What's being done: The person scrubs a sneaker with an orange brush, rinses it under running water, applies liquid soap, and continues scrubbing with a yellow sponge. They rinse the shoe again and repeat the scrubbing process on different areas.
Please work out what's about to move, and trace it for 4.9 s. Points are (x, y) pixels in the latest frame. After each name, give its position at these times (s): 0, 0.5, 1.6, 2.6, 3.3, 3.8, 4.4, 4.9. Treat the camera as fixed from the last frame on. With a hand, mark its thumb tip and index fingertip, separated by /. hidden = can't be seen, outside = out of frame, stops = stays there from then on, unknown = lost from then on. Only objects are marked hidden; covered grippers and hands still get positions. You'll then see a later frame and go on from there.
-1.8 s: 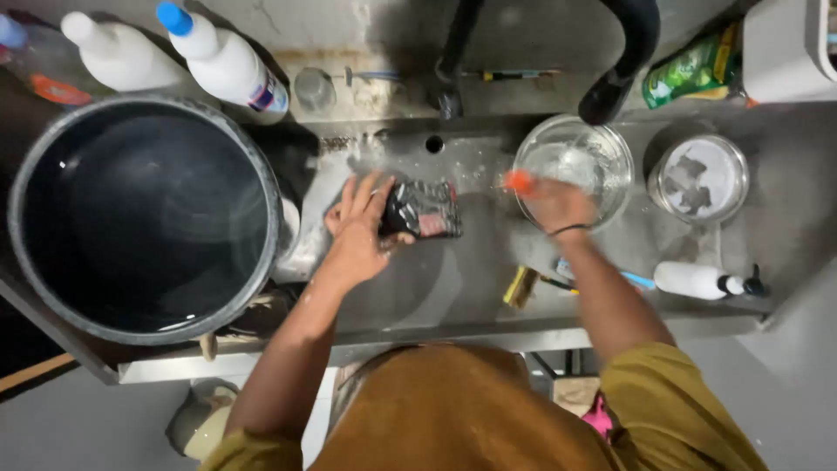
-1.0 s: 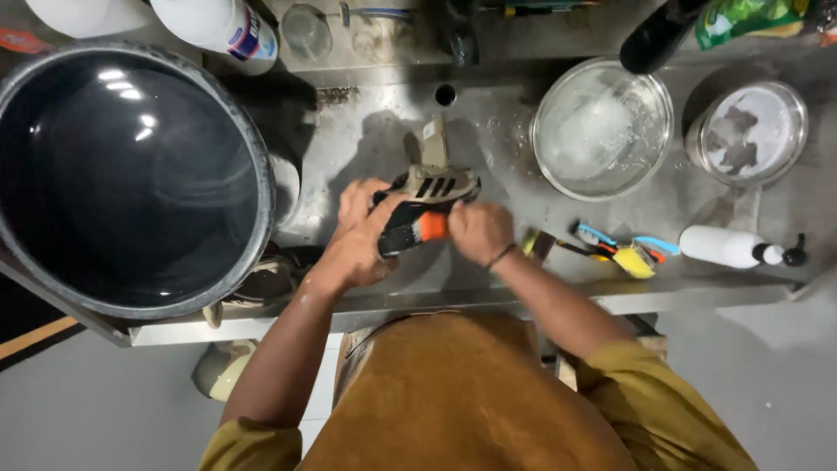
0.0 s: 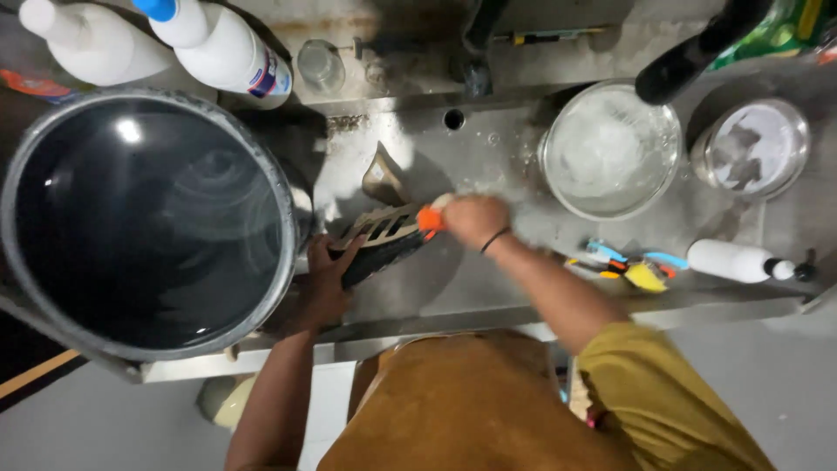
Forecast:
beige and black sneaker: (386, 238) (388, 228) (384, 219) (436, 219) (428, 219) (420, 232) (388, 235) (386, 225)
orange scrub brush: (435, 218) (446, 214) (552, 172) (535, 175) (486, 208) (465, 222) (453, 196) (448, 193)
left hand: (348, 285)/(365, 232) (356, 277)/(353, 222) (435, 237)/(434, 206) (447, 244)/(433, 208) (433, 256)/(422, 203) (422, 272)/(415, 219) (370, 283)/(366, 257) (361, 275)/(355, 249)
right hand: (454, 214)/(459, 221) (462, 208)/(471, 214) (572, 173)/(572, 190) (562, 170)/(557, 181) (509, 188)/(525, 209) (480, 199)/(498, 224) (469, 189)/(479, 196) (466, 195)/(467, 193)

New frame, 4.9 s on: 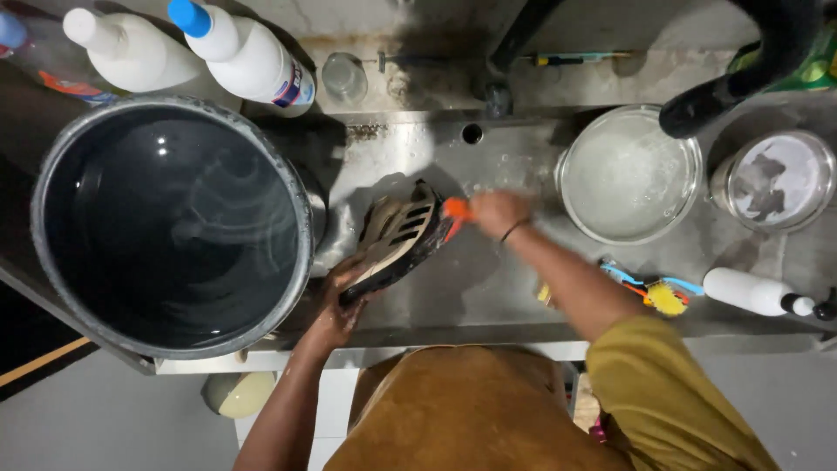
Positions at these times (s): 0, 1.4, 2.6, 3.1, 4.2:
beige and black sneaker: (399, 243) (397, 246) (422, 222) (432, 219) (425, 236)
orange scrub brush: (462, 209) (441, 231) (536, 204) (572, 291) (555, 334)
left hand: (371, 292)/(367, 265) (369, 286)/(358, 240) (421, 264)/(407, 209) (451, 263)/(457, 196) (447, 278)/(415, 232)
right hand: (480, 213)/(482, 210) (487, 211)/(493, 227) (545, 195)/(554, 205) (504, 212)/(511, 237) (533, 210)/(540, 219)

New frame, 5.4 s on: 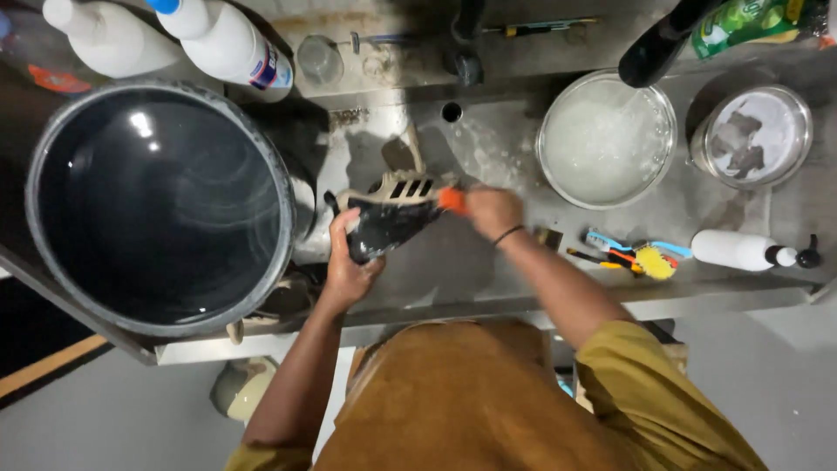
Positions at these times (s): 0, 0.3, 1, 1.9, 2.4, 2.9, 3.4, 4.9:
beige and black sneaker: (392, 216) (392, 217) (430, 187) (442, 147) (423, 165) (407, 198) (407, 213) (456, 195)
orange scrub brush: (456, 200) (520, 228) (647, 261) stops
left hand: (376, 254)/(352, 207) (366, 267)/(332, 228) (408, 209)/(375, 194) (416, 162)/(400, 134) (382, 174)/(372, 143) (296, 237)/(280, 188) (280, 240)/(257, 199) (348, 225)/(330, 192)
right hand: (474, 200)/(479, 209) (526, 211)/(535, 226) (619, 126)/(625, 125) (607, 96)/(609, 92) (490, 138)/(499, 120) (531, 177)/(540, 133) (544, 195)/(556, 147) (604, 183)/(606, 139)

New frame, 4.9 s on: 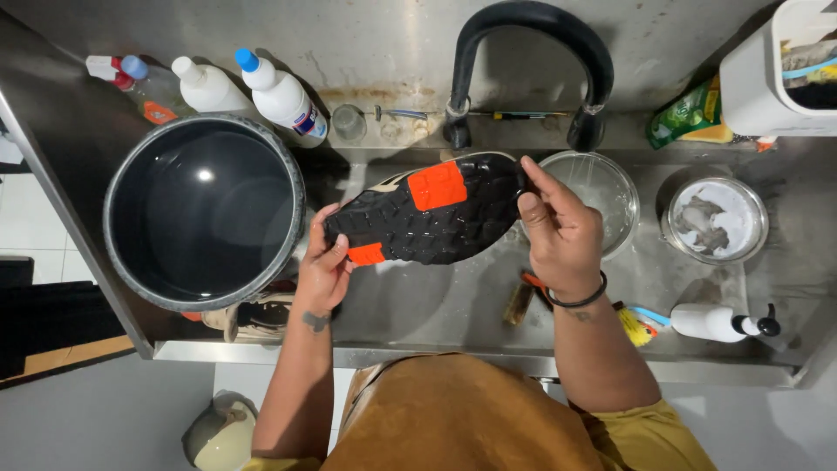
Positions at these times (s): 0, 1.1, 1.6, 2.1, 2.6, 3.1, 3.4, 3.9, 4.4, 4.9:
beige and black sneaker: (425, 209) (398, 230) (399, 239) (411, 243) (414, 239) (422, 232) (425, 237) (415, 238) stops
orange scrub brush: (536, 283) (536, 283) (536, 283) (545, 277) (552, 235) (480, 199) (459, 211) (465, 215) (479, 206) (453, 202)
left hand: (342, 235)/(333, 208) (364, 294)/(343, 267) (373, 259)/(360, 236) (384, 247)/(375, 222) (395, 241)/(382, 219) (412, 236)/(415, 217) (405, 244)/(409, 225) (384, 241)/(387, 222) stops
right hand: (526, 196)/(526, 163) (476, 194)/(493, 156) (544, 207)/(544, 204) (537, 311)/(549, 296) (572, 266)/(575, 238) (483, 246)/(481, 248) (470, 261)/(462, 235) (470, 265)/(464, 246) (487, 252)/(483, 246) (459, 249)/(454, 228)

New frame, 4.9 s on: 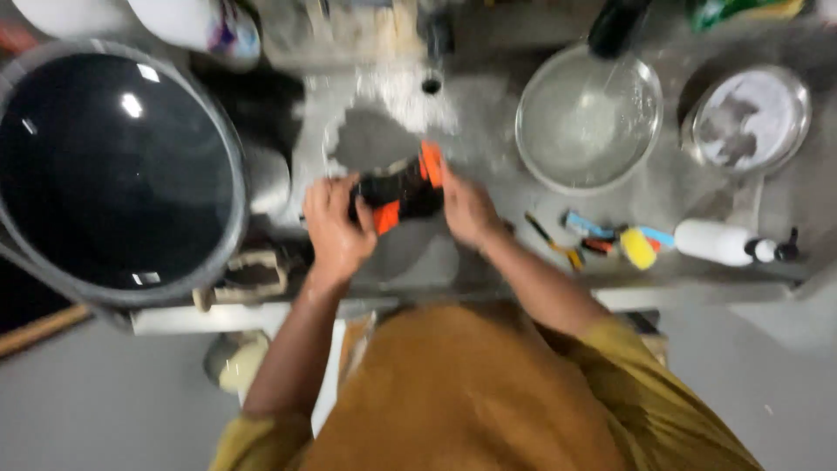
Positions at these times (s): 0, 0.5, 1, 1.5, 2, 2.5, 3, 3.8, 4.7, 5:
beige and black sneaker: (390, 192) (389, 200) (385, 203) (382, 202) (397, 204) (396, 192) (401, 186) (396, 206) (395, 197) (408, 209)
orange scrub brush: (434, 167) (437, 162) (433, 173) (577, 133) (425, 236) (435, 204) (488, 171) (413, 174) (548, 209) (555, 232)
left hand: (360, 199)/(359, 179) (349, 214)/(346, 191) (345, 218)/(342, 193) (374, 219)/(351, 165) (392, 243)/(390, 172) (397, 217)/(373, 143) (392, 196)/(364, 137) (361, 158)/(379, 163) (358, 197)/(333, 178) (377, 221)/(362, 217)
right hand: (446, 188)/(439, 161) (448, 167)/(444, 154) (448, 184)/(444, 169) (571, 132)/(584, 133) (433, 236)/(440, 230) (444, 208)/(453, 200) (492, 177)/(503, 173) (442, 150)/(444, 182) (546, 211)/(550, 212) (593, 214)/(597, 204)

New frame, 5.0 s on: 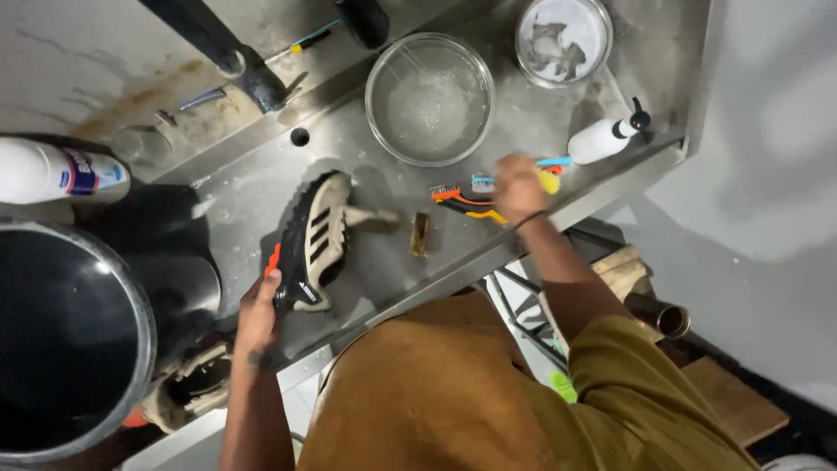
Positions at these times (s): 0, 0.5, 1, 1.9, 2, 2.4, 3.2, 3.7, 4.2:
beige and black sneaker: (311, 242) (299, 221) (320, 208) (351, 229) (349, 226) (300, 234) (286, 242) (299, 238) (298, 226)
white pump bottle: (602, 140) (596, 143) (397, 254) (332, 276) (344, 270) (339, 255) (313, 266) (308, 231) (360, 261)
left hand: (279, 263)/(276, 269) (298, 262)/(316, 248) (344, 243)/(329, 236) (349, 292)/(345, 240) (351, 297)/(351, 258) (298, 287)/(320, 257) (296, 261)/(285, 225) (279, 160)/(281, 160) (328, 258)/(324, 264)
right hand: (498, 175)/(498, 165) (616, 121)/(651, 92) (379, 212)/(371, 178) (318, 218)/(321, 185) (324, 212)/(326, 180) (312, 212)/(312, 178) (289, 231)/(288, 195) (281, 187)/(286, 157) (343, 222)/(345, 184)

